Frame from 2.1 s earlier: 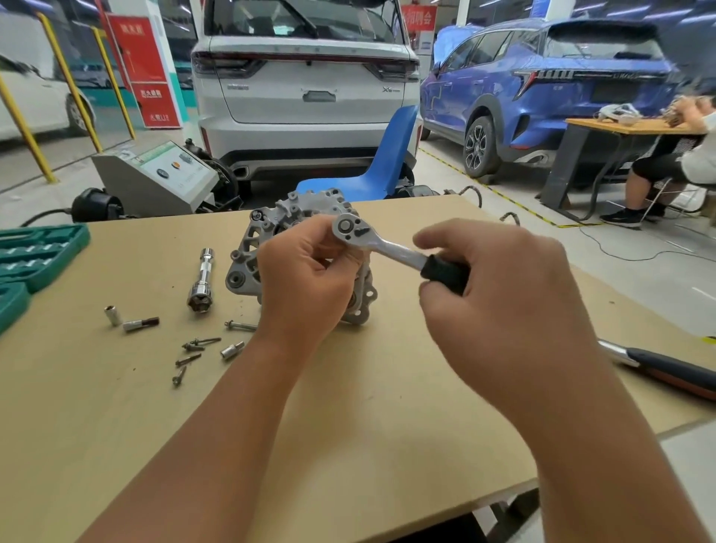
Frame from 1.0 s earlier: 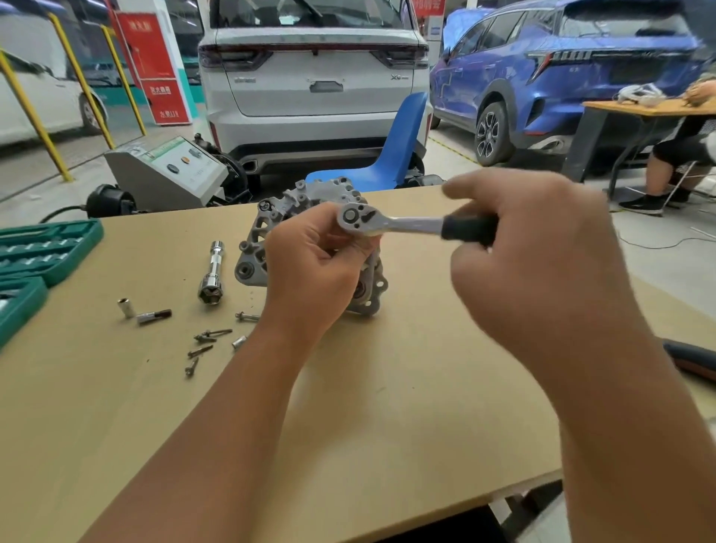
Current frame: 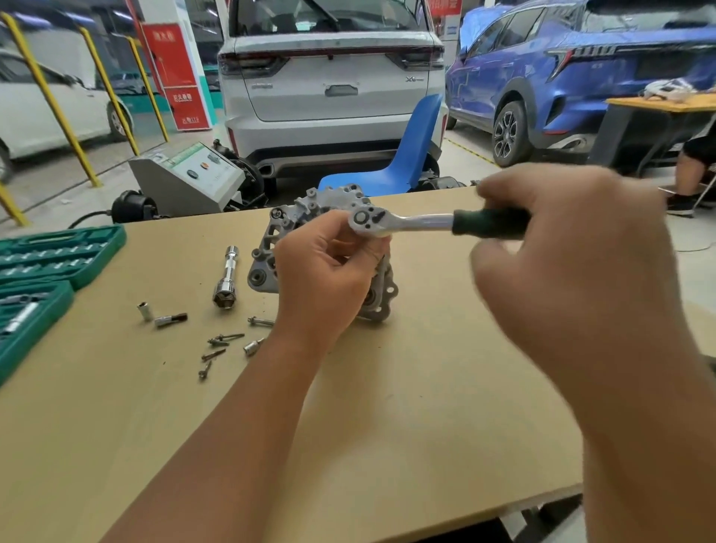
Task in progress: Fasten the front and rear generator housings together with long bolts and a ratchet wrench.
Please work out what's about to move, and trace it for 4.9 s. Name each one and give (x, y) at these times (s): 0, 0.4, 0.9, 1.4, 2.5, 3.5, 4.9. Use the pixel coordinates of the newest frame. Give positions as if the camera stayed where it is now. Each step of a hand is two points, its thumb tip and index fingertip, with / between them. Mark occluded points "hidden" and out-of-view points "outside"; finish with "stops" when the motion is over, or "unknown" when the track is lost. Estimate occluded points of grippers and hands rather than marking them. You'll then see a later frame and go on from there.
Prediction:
small ratchet wrench with dark green handle: (447, 222) (448, 221) (447, 231) (427, 258) (360, 312) stops
left hand: (385, 231)/(384, 228) (386, 236)/(382, 233) (386, 231)/(381, 234) (380, 233)/(379, 234) (385, 244)/(376, 252) (379, 248)/(383, 240) (381, 239)/(376, 226)
right hand: (488, 249)/(472, 208) (489, 238)/(477, 203) (460, 249)/(464, 215) (421, 283)/(432, 271) (323, 368)/(364, 361) (331, 385)/(365, 354) (323, 406)/(341, 315)

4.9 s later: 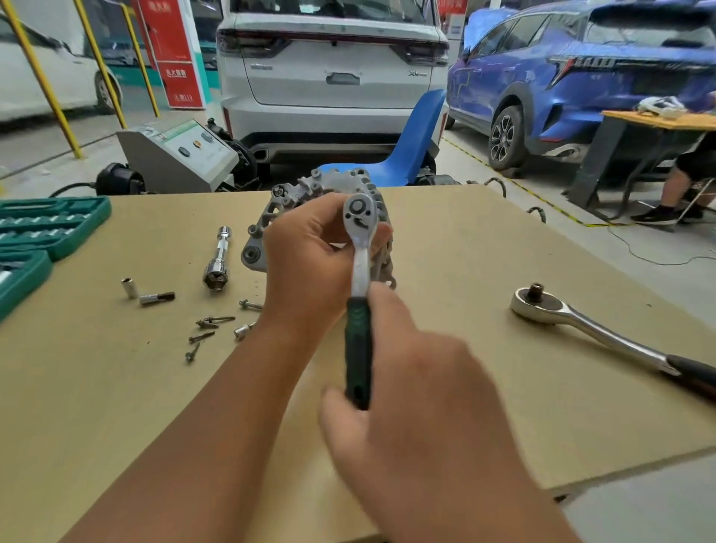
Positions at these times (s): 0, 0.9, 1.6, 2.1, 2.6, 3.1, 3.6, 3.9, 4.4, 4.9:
small ratchet wrench with dark green handle: (359, 298) (424, 259) (369, 295) (368, 296) (396, 286) (361, 305) (361, 297) (446, 221) (446, 228) (436, 208)
left hand: (387, 225)/(384, 210) (377, 223)/(382, 215) (383, 227)/(383, 217) (372, 232)/(383, 209) (368, 225)/(382, 217) (371, 225)/(377, 215) (364, 230)/(370, 235) (377, 228)/(382, 228) (375, 231)/(383, 239) (381, 221)/(382, 228)
right hand: (322, 393)/(344, 299) (425, 298)/(424, 270) (332, 357)/(353, 304) (335, 349)/(367, 290) (376, 333)/(384, 283) (322, 378)/(356, 263) (326, 355)/(339, 280) (465, 240)/(463, 192) (459, 250)/(445, 219) (443, 217)/(438, 208)

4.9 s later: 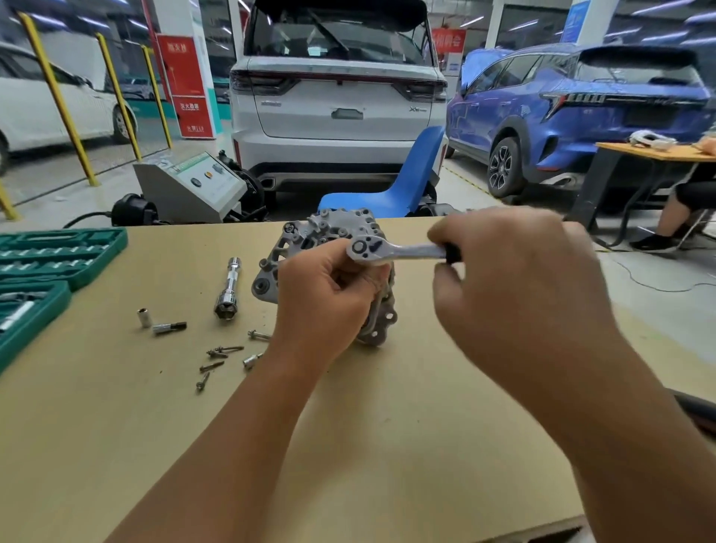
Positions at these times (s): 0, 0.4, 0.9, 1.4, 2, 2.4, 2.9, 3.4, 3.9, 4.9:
small ratchet wrench with dark green handle: (434, 251) (422, 235) (396, 287) (397, 270) (446, 160) (455, 214) (446, 256) (460, 238) (473, 237) hidden
silver generator housing: (327, 272) (327, 272) (327, 272) (327, 272) (339, 272) (361, 266) (371, 251) stops
left hand: (384, 260)/(385, 266) (383, 266)/(384, 274) (378, 265)/(376, 283) (392, 267)/(385, 271) (366, 329)/(320, 217) (328, 254)/(288, 221) (330, 256)/(331, 233) (347, 280)/(319, 223) (346, 275)/(324, 231) (354, 278)/(329, 232)
right hand: (440, 261)/(435, 252) (447, 219)/(446, 232) (404, 323)/(441, 316) (406, 275)/(422, 275) (418, 166)/(421, 170) (449, 187)/(444, 188) (428, 243)/(440, 233) (462, 203)/(454, 216) (444, 231)/(454, 243) (427, 244)/(442, 237)

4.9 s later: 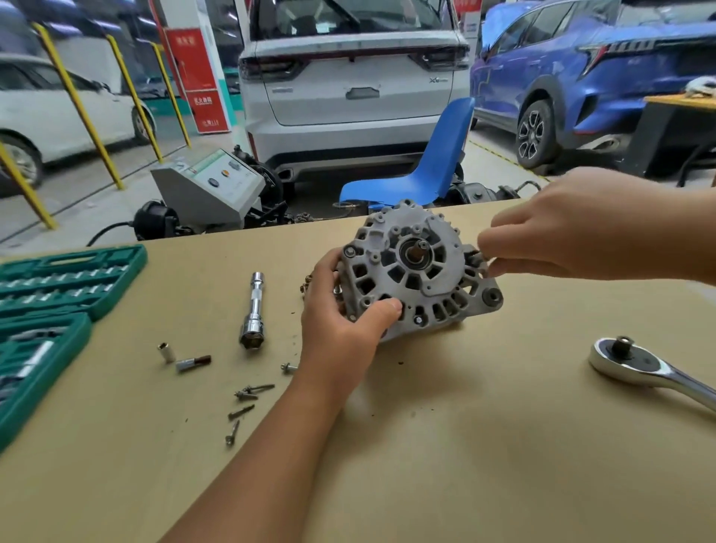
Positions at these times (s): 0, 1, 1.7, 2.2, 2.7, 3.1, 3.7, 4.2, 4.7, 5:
small ratchet wrench with dark green handle: hidden (550, 198) (553, 313) (539, 323) (554, 188) (524, 230) (573, 219) (581, 217) (499, 237) (495, 241)
left hand: (396, 304)/(363, 249) (388, 306)/(359, 246) (392, 304)/(362, 246) (393, 305)/(359, 247) (376, 304)/(355, 243) (378, 303)/(355, 244) (376, 303)/(355, 245) (376, 303)/(354, 244) (456, 297)/(444, 252) (363, 274)/(311, 229)
right hand: (486, 259)/(505, 247) (461, 260)/(496, 246) (469, 247)/(496, 259) (463, 271)/(482, 265) (488, 210)/(511, 205) (479, 249)/(500, 246) (488, 247)/(511, 245) (482, 258)/(485, 256) (468, 256)/(488, 251) (478, 255)/(498, 246)

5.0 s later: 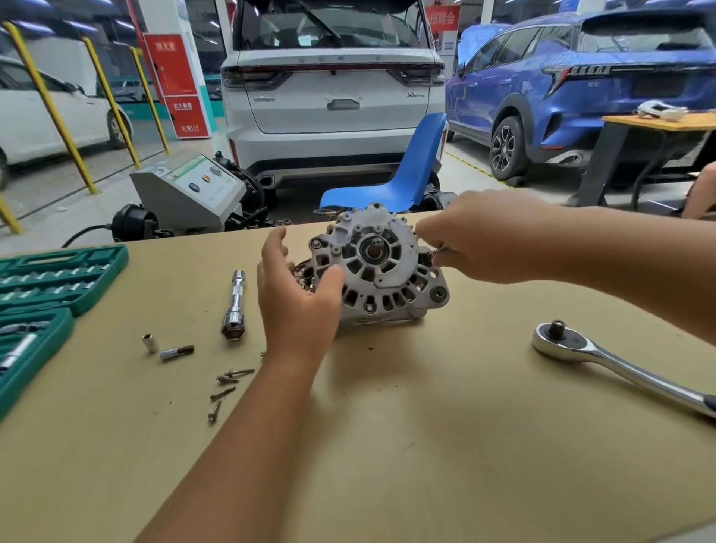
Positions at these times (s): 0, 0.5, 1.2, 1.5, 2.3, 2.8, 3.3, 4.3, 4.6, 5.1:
small ratchet wrench with dark green handle: (451, 238) (446, 243) (492, 212) (531, 254) (523, 258) (509, 262) (500, 269) stops
silver generator housing: (375, 263) (375, 264) (375, 265) (376, 271) (416, 252) (410, 249) stops
long steel bolt: (303, 360) (303, 360) (303, 360) (303, 360) (303, 360) (303, 360) (293, 361) (440, 296) (446, 300) (459, 302)
left hand: (336, 266)/(291, 227) (354, 286)/(334, 244) (356, 299)/(347, 247) (355, 284)/(356, 253) (418, 260)/(403, 250) (327, 269)/(330, 267) (283, 361)/(285, 354) (411, 285)/(411, 285) (421, 290)/(420, 291) (455, 295)/(435, 301)
right hand: (436, 250)/(452, 242) (430, 250)/(448, 243) (447, 157)/(464, 184) (513, 193)/(519, 216) (501, 198)/(504, 226) (473, 206)/(483, 224) (468, 214)/(481, 227) (478, 214)/(490, 230) (477, 215)/(489, 232) (472, 217)/(485, 230)

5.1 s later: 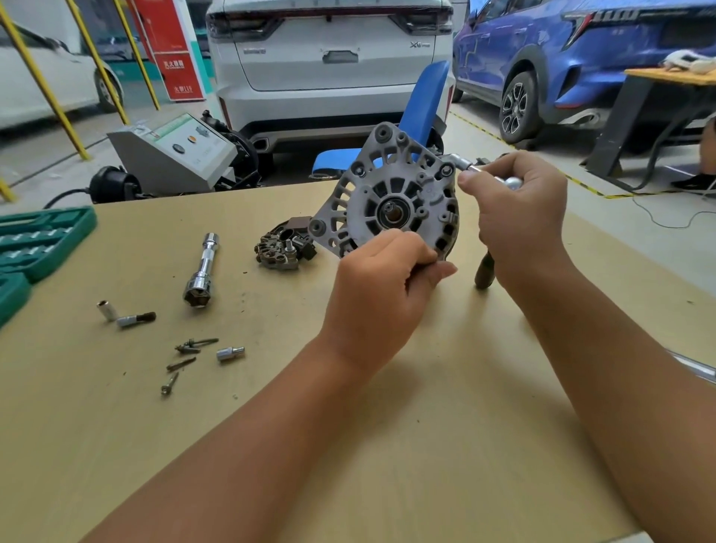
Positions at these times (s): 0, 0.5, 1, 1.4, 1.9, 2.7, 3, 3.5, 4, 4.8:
small ratchet wrench with dark green handle: (498, 227) (498, 228) (512, 226) (506, 225) (492, 227) (461, 222) (415, 115) (431, 275) (405, 334) (372, 362)
silver generator housing: (389, 204) (389, 204) (393, 207) (393, 208) (347, 214) (280, 219) (292, 232) (301, 237) (281, 246) (256, 245)
long steel bolt: (437, 262) (436, 262) (451, 252) (451, 252) (451, 252) (451, 252) (451, 252) (451, 252) hidden hidden
left hand: (438, 256)/(415, 264) (424, 259)/(425, 245) (382, 199)/(354, 174) (380, 208)/(352, 209) (342, 197)/(305, 188) (255, 189)/(251, 182) (275, 219)/(272, 184) (279, 222)/(276, 190) (254, 237)/(244, 198) (341, 317)/(348, 310)
right hand: (463, 166)/(477, 181) (463, 169)/(480, 182) (483, 156)/(499, 176) (476, 169)/(480, 177) (449, 172)/(457, 194) (406, 199)/(437, 210) (335, 136)/(373, 129) (373, 283)/(413, 293) (352, 330)/(393, 343) (328, 404)/(334, 376)

